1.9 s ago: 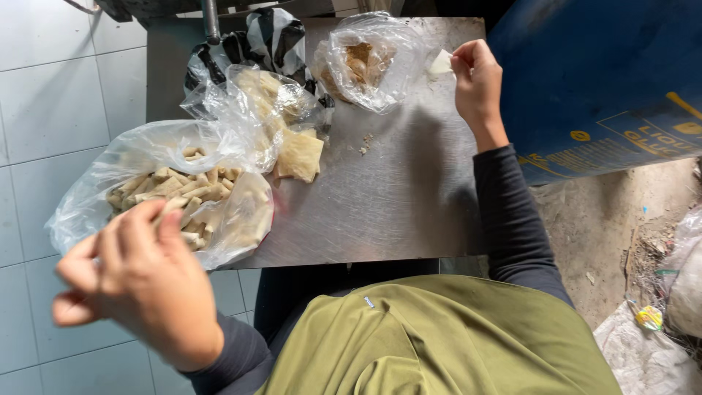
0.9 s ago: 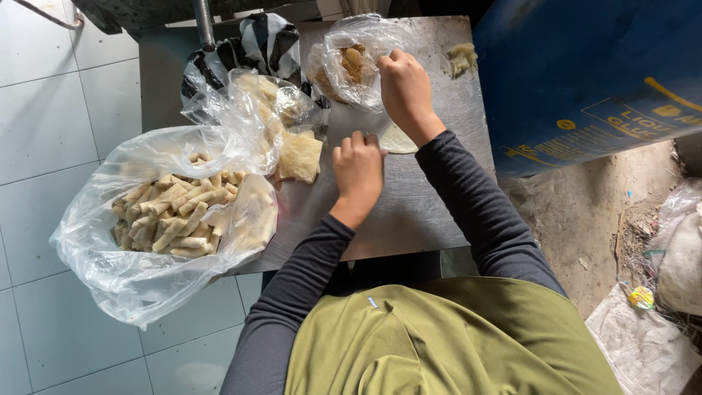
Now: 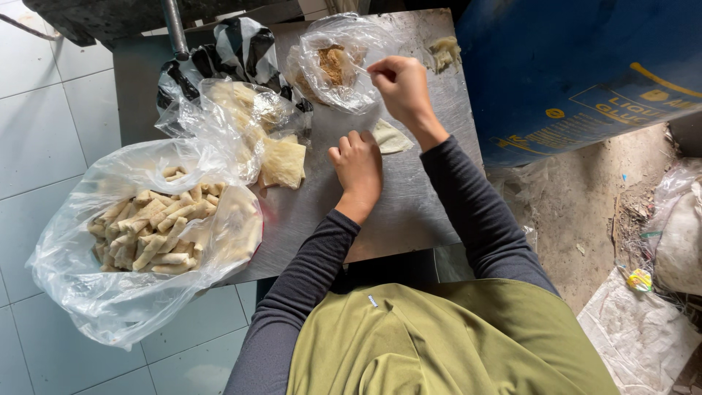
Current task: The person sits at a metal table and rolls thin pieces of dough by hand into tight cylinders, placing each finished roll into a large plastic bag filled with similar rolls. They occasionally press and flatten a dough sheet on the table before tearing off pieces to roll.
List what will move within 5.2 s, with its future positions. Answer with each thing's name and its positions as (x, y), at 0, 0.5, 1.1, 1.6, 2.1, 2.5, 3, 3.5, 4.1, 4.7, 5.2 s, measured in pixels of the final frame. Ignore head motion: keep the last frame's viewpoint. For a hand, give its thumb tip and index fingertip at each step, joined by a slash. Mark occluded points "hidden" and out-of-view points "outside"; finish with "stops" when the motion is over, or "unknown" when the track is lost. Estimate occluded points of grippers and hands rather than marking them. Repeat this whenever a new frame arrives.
thin dough wrapper: (391, 137) (393, 140) (387, 146) (384, 151) (386, 150) (387, 150) (385, 147) (384, 141) (389, 138) (394, 135) (395, 130)
small clear plastic spoon: (356, 69) (404, 133) (397, 153) (395, 122) hidden hidden hidden hidden hidden hidden hidden
left hand: (365, 141)/(365, 141) (373, 140)/(365, 135) (367, 144)/(364, 141) (364, 154)/(365, 141) (378, 158)/(373, 145) (383, 160)/(378, 158) (379, 158)/(376, 162) (374, 152)/(378, 153) (387, 147)/(380, 144) (388, 138)/(385, 140) (391, 132)/(389, 132)
right hand: (373, 72)/(366, 66) (431, 140)/(422, 136) (425, 166)/(414, 154) (422, 140)/(419, 133) (403, 141)/(411, 136) (402, 154)/(408, 151) (401, 154)/(408, 152) (388, 163)/(386, 151) (390, 147)/(393, 142) (400, 144)/(402, 142) (399, 139)/(404, 135)

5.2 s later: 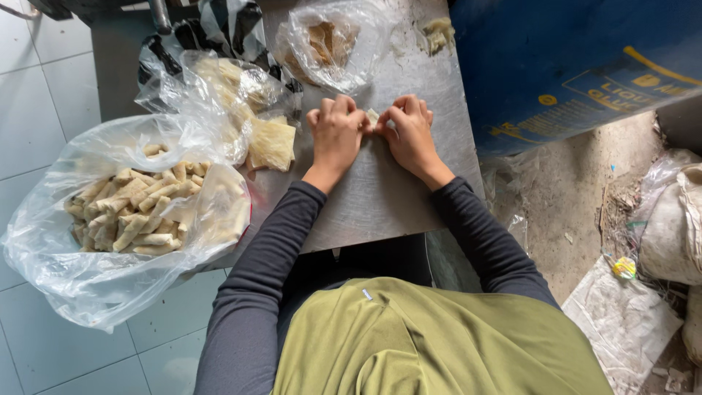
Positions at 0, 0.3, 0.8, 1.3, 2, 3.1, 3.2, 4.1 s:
stack of triangular dough wrappers: (271, 144) (271, 144) (271, 144) (271, 144) (284, 145) (314, 191) (311, 190) (297, 193)
left hand: (368, 123)/(366, 123) (370, 120)/(365, 119) (368, 131)/(357, 122) (301, 141)/(301, 127) (283, 133)/(279, 128) (305, 192)/(301, 174) (298, 187)/(292, 169) (371, 146)/(374, 129)
right hand: (377, 130)/(382, 127) (376, 121)/(382, 117) (378, 127)/(386, 120) (355, 117)/(357, 111) (310, 106)/(315, 91) (383, 125)/(380, 117) (382, 130)/(364, 125) (406, 124)/(387, 109)

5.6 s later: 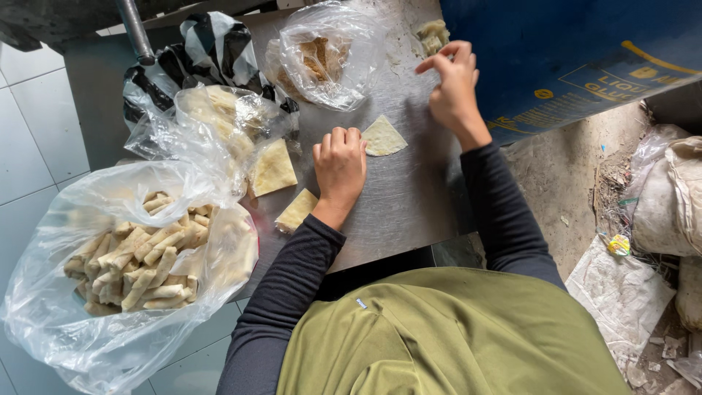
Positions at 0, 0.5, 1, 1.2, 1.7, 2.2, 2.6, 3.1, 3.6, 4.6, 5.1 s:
small clear plastic spoon: hidden hidden hidden hidden hidden hidden (339, 67) (394, 133) (395, 153) hidden hidden
left hand: (367, 142)/(357, 137) (364, 144)/(355, 139) (364, 144)/(356, 140) (361, 144)/(360, 136) (361, 144)/(358, 135) (361, 143)/(360, 132) (366, 142)/(358, 131) (364, 140)/(359, 130) (365, 136)/(361, 129) (375, 146)/(371, 133) (378, 148)/(375, 147)
right hand: (444, 86)/(417, 71) (399, 131)/(387, 116) (415, 116)/(391, 109) (344, 84)/(347, 76) (341, 72)/(340, 66) (347, 65)/(341, 56) (349, 65)/(341, 61) (428, 142)/(416, 138) (432, 167)/(416, 158) (401, 138)/(412, 127) (401, 149)/(404, 149)

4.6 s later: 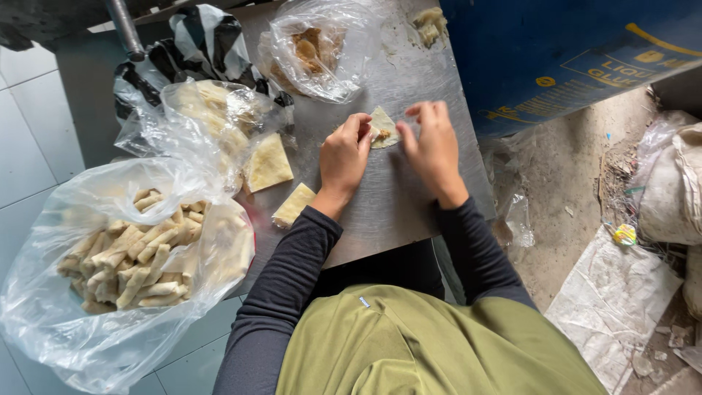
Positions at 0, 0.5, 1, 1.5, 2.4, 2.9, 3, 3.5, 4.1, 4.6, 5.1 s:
thin dough wrapper: (382, 128) (382, 130) (377, 127) (379, 122) (379, 120) (379, 121) (379, 117) (378, 117) (380, 115) (174, 221) hidden
left hand: (372, 133)/(367, 119) (376, 135)/(373, 134) (370, 140)/(373, 135) (369, 135)/(372, 135) (371, 120)/(371, 126) (376, 127)/(372, 123) (375, 117)/(370, 115) (373, 114)/(366, 113) (384, 88)/(373, 90) (166, 238)/(171, 234) (196, 267)/(173, 257)
right hand: (399, 123)/(411, 111) (400, 135)/(403, 135) (383, 140)/(384, 127) (383, 140)/(378, 133) (383, 129)/(387, 130) (382, 132)/(388, 125) (382, 118)/(389, 117) (381, 117)/(387, 114) (392, 70)/(402, 70) (382, 141)/(379, 139) (298, 226)/(294, 211)

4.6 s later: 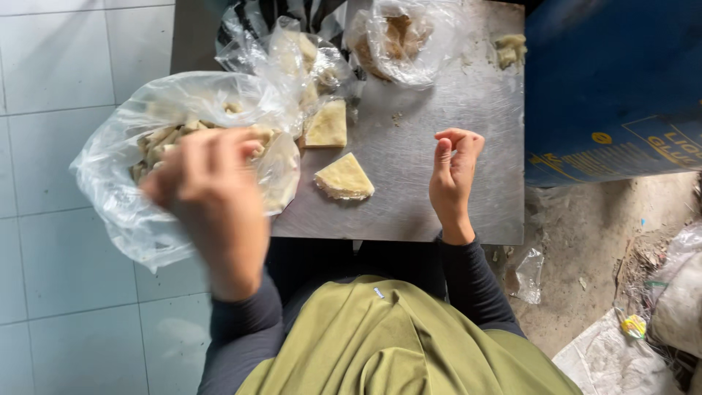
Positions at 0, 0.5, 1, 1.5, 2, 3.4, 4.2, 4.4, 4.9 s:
stack of triangular dough wrappers: (344, 179) (335, 175) (340, 176) (349, 180) (350, 183) (425, 105) (422, 121) (418, 114) (400, 74)
thin dough wrapper: hidden hidden hidden hidden hidden hidden (457, 80) (503, 53) (443, 70)
left hand: (248, 154)/(253, 152) (267, 183)/(257, 166) (323, 186)/(315, 167) (331, 172)/(319, 160) (347, 185)/(325, 167) (421, 128)/(435, 99) (419, 114)/(427, 108) (415, 107)/(422, 98) (391, 72)/(390, 56)
right hand: (441, 139)/(437, 138) (341, 193)/(343, 177) (349, 173)/(350, 167) (362, 169)/(359, 160) (538, 133)/(543, 127) (432, 120)/(432, 105) (470, 71)/(466, 70) (508, 46)/(511, 37) (445, 79)/(440, 74)

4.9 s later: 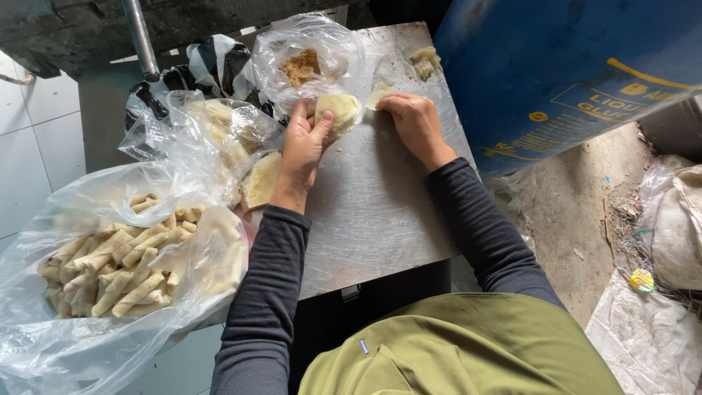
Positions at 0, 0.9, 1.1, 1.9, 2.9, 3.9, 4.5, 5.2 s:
stack of triangular dough wrappers: (339, 113) (358, 139) (357, 138) (356, 142) (355, 141) (362, 138) (357, 138) (356, 137)
thin dough wrapper: hidden hidden hidden hidden hidden (360, 128) (383, 101) hidden
left hand: (330, 114)/(325, 99) (358, 153)/(349, 117) (361, 153)/(352, 117) (356, 134)/(352, 117) (349, 132)/(346, 117) (362, 148)/(351, 116) (351, 134)/(347, 113) (348, 127)/(349, 112)
right hand: (385, 105)/(378, 103) (368, 144)/(365, 138) (371, 146)/(366, 141) (362, 141)/(361, 131) (387, 110)/(381, 107) (368, 132)/(365, 130) (398, 94)/(396, 90) (387, 119)/(386, 110)

